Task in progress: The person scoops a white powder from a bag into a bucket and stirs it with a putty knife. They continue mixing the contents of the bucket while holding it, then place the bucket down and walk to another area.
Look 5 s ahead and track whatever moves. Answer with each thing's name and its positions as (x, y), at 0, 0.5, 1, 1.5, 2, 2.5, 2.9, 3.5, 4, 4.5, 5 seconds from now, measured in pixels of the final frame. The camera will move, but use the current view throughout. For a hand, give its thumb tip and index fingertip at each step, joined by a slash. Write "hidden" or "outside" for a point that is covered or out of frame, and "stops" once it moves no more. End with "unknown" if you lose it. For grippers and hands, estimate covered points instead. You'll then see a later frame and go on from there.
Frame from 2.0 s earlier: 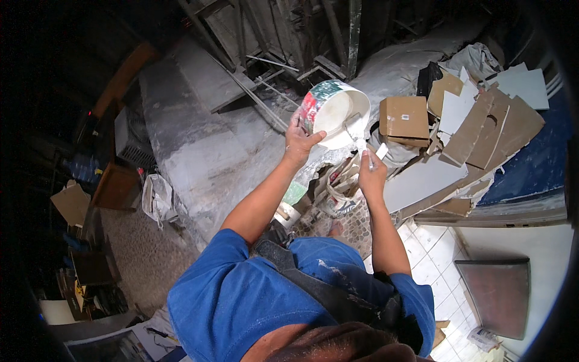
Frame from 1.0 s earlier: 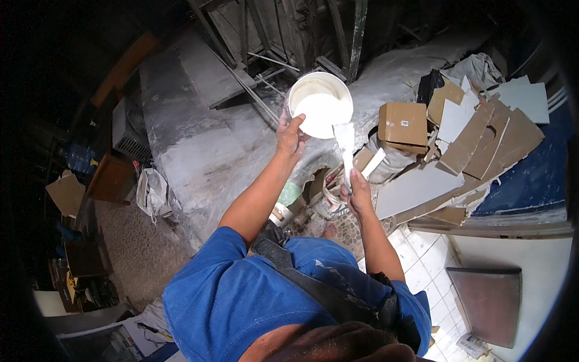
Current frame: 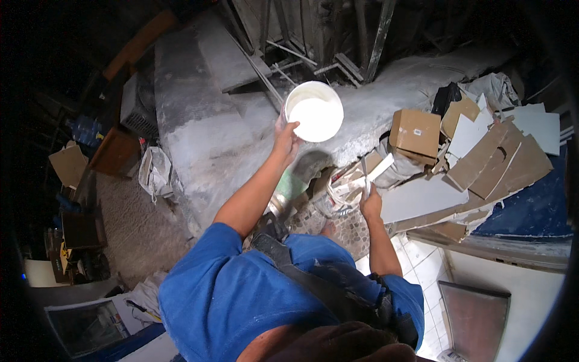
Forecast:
small white bucket with red and green label: (313, 112) (331, 127) (326, 125) (365, 141) (379, 145) (297, 148) (273, 209) (262, 230) (269, 223) stops
putty knife: (365, 176) (358, 134) (345, 149) (378, 173) (383, 180) (362, 181) (283, 207) (326, 192) (333, 186) (268, 209) (274, 229)
green sandpaper sheet: (288, 186) (288, 186) (288, 186) (288, 186) (288, 186) (288, 186) (288, 186) (288, 186) (294, 187) (244, 208) (261, 220)
steel trowel with wooden handle: (273, 207) (273, 207) (273, 207) (273, 207) (273, 207) (273, 207) (273, 207) (273, 207) (273, 207) (273, 207) (261, 192)
left hand: (298, 122)/(294, 111) (311, 136)/(309, 118) (315, 142)/(303, 116) (346, 164)/(346, 126) (359, 165)/(367, 132) (291, 157)/(281, 147) (256, 210)/(259, 212) (248, 234)/(248, 233) (257, 232)/(251, 233) stops
right hand: (365, 187)/(371, 179) (362, 154)/(367, 143) (356, 168)/(358, 160) (378, 180)/(387, 166) (383, 184)/(385, 169) (355, 196)/(359, 190) (290, 209)/(295, 208) (304, 198)/(317, 195) (317, 192)/(321, 195) (262, 209)/(268, 204) (282, 209)/(286, 200)

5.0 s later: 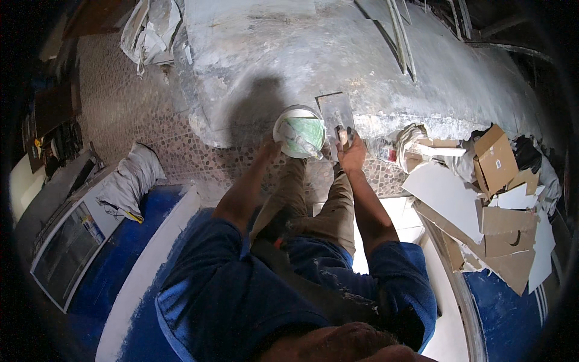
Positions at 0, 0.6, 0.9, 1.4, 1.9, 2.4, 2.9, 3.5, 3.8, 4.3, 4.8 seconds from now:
small white bucket with red and green label: (299, 132) (365, 170) (399, 214) (407, 268) (411, 286) (401, 305) (386, 316) (357, 333) (356, 335) (347, 337) (328, 342)
green sandpaper sheet: (301, 135) (361, 173) (396, 215) (408, 270) (414, 289) (403, 307) (388, 318) (359, 336) (356, 337) (347, 339) (329, 344)
steel trowel with wooden handle: (338, 125) (401, 190) (435, 267) (411, 289) (414, 302) (401, 317) (386, 326) (357, 342) (354, 341) (346, 343) (326, 347)
left hand: (282, 141)/(279, 134) (354, 161)/(359, 147) (402, 203)/(411, 196) (420, 263)/(418, 260) (422, 283)/(422, 281) (410, 303)/(409, 301) (394, 316)/(392, 313) (364, 334)/(362, 332) (361, 335)/(360, 333) (352, 338)/(352, 336) (332, 344)/(331, 341)
right hand: (341, 141)/(351, 132) (393, 203)/(402, 192) (419, 260)/(427, 250) (368, 263)/(362, 255) (360, 280)/(359, 271) (375, 304)/(370, 298) (368, 322)/(367, 316) (340, 309)/(339, 305) (329, 314)/(327, 312) (310, 326)/(309, 324) (322, 328)/(324, 327)

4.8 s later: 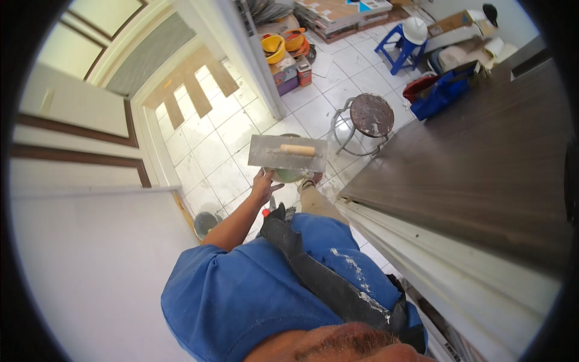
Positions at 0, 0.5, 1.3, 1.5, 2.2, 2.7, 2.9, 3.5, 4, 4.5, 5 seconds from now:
small white bucket with red and green label: (289, 166) (326, 89) (367, 99) (368, 109) (359, 86) (337, 35) (335, 22) (340, 3) (339, 8) (336, 5) (336, 5)
green sandpaper sheet: (289, 174) (317, 106) (353, 116) (356, 126) (346, 101) (329, 51) (328, 38) (335, 17) (337, 23) (333, 20) hidden
steel trowel with wooden handle: (289, 153) (329, 79) (376, 94) (377, 106) (366, 81) (341, 30) (336, 17) outside stops
left hand: (273, 171)/(271, 163) (305, 99)/(306, 94) (354, 108)/(355, 108) (356, 116)/(357, 117) (336, 95)/(341, 91) (322, 41)/(320, 43) (320, 31)/(319, 32) (328, 13)/(329, 15) (331, 21)/(330, 25) (342, 24)/(341, 27) (363, 9)/(359, 11)
right hand: (362, 246)/(360, 254) (350, 203)/(346, 212) (336, 183)/(339, 190) (330, 199)/(328, 208) (354, 162)/(351, 168) (384, 103)/(382, 110) (394, 88)/(392, 94) (413, 69)/(410, 76) (419, 50)/(418, 58) (410, 25)/(408, 32) (405, 4)/(405, 13)

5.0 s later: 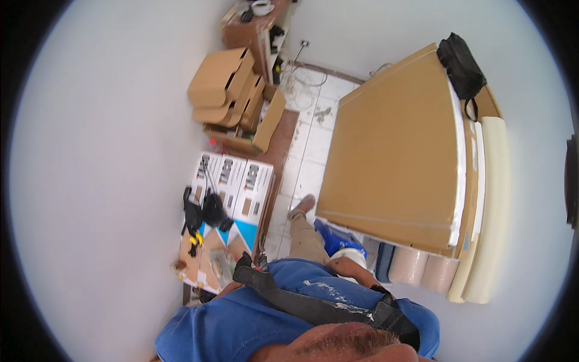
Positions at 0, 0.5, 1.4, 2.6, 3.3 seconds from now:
left hand: (262, 266)/(258, 262) (295, 185)/(290, 182) (308, 117)/(306, 122) (350, 97)/(352, 104) (278, 91)/(272, 93)
right hand: (325, 265)/(328, 262) (321, 203)/(318, 203) (332, 86)/(340, 94) (340, 68)/(347, 70) (303, 72)/(304, 70)

